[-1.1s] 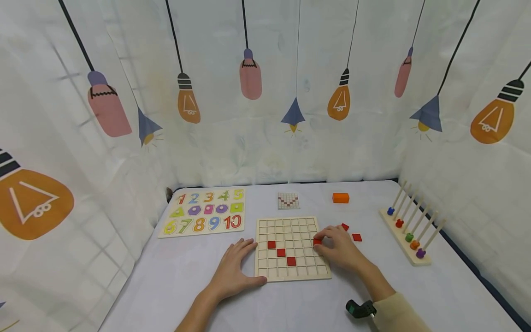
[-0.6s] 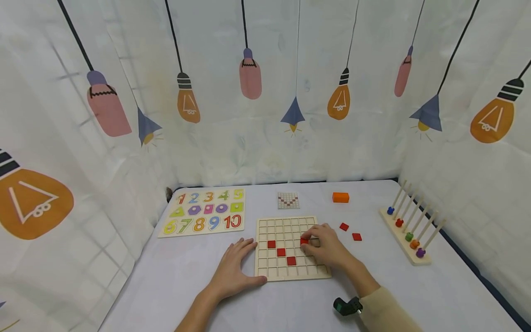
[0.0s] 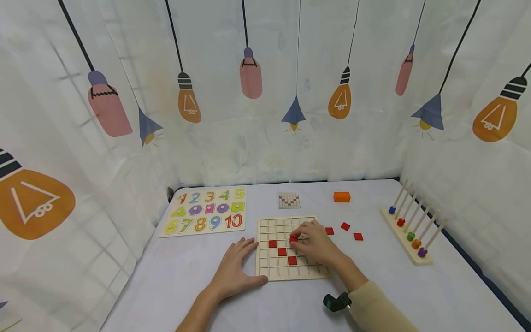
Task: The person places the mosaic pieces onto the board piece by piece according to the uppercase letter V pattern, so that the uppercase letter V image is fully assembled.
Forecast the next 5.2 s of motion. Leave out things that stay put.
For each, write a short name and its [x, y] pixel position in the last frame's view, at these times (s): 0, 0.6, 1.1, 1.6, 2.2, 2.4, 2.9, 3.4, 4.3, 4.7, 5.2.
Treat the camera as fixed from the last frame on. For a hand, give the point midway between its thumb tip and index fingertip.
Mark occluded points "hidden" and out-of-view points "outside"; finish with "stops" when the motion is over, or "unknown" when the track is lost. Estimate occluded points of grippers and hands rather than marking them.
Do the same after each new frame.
red square mosaic tile: [294, 239] [282, 237] [271, 236] [265, 235] stops
right hand: [282, 244] [270, 241] [259, 240] [253, 239] [251, 239] [251, 239] [252, 239] [252, 238] [271, 234] [288, 229] [307, 228]

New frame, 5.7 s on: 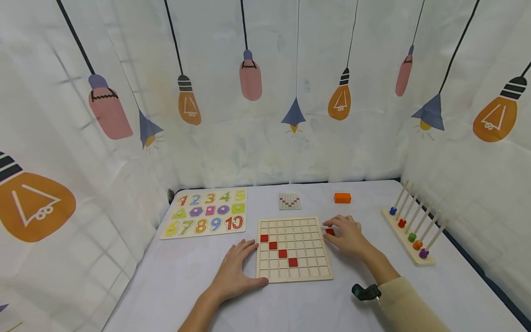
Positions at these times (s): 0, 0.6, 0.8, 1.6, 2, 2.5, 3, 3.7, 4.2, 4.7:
red square mosaic tile: [329, 231] [330, 232] [330, 232] [327, 231] [321, 234] [314, 240] [305, 246] [301, 251] stops
right hand: [316, 232] [321, 235] [321, 236] [318, 235] [311, 238] [303, 245] [294, 251] [290, 257] stops

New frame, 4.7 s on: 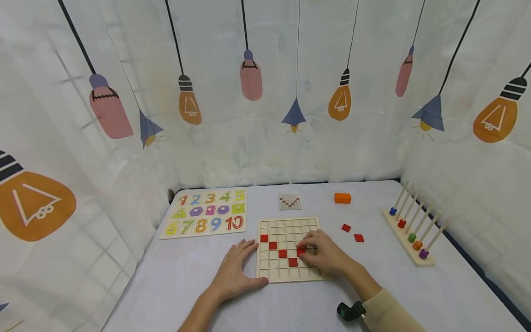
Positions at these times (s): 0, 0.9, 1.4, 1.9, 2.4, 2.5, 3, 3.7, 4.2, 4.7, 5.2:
red square mosaic tile: [358, 238] [358, 238] [358, 238] [358, 238] [359, 237] [359, 237] [359, 237] [358, 236] [351, 232] [338, 233] [328, 237]
right hand: [291, 256] [317, 238] [333, 237] [344, 239] [349, 240] [349, 240] [349, 242] [348, 241] [341, 237] [329, 238] [318, 241]

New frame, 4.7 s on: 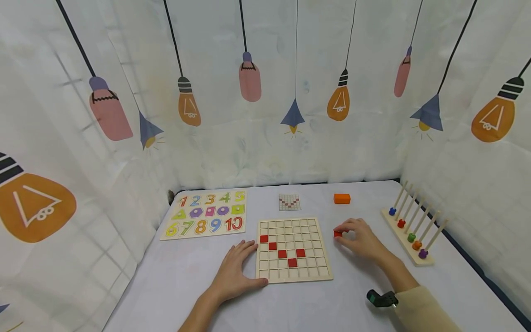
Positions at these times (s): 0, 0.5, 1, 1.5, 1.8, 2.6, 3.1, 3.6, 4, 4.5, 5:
red square mosaic tile: [338, 233] [328, 237] [319, 238] [312, 240] [309, 242] stops
right hand: [328, 238] [318, 241] [309, 243] [301, 246] [298, 247] [297, 248] [301, 246] [323, 232] [333, 230] [337, 231] [338, 233]

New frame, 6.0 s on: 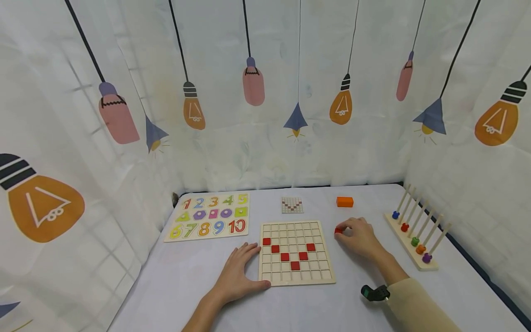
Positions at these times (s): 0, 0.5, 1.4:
red square mosaic tile: [339, 231] [326, 233] [317, 237]
right hand: [330, 235] [317, 238] [308, 242]

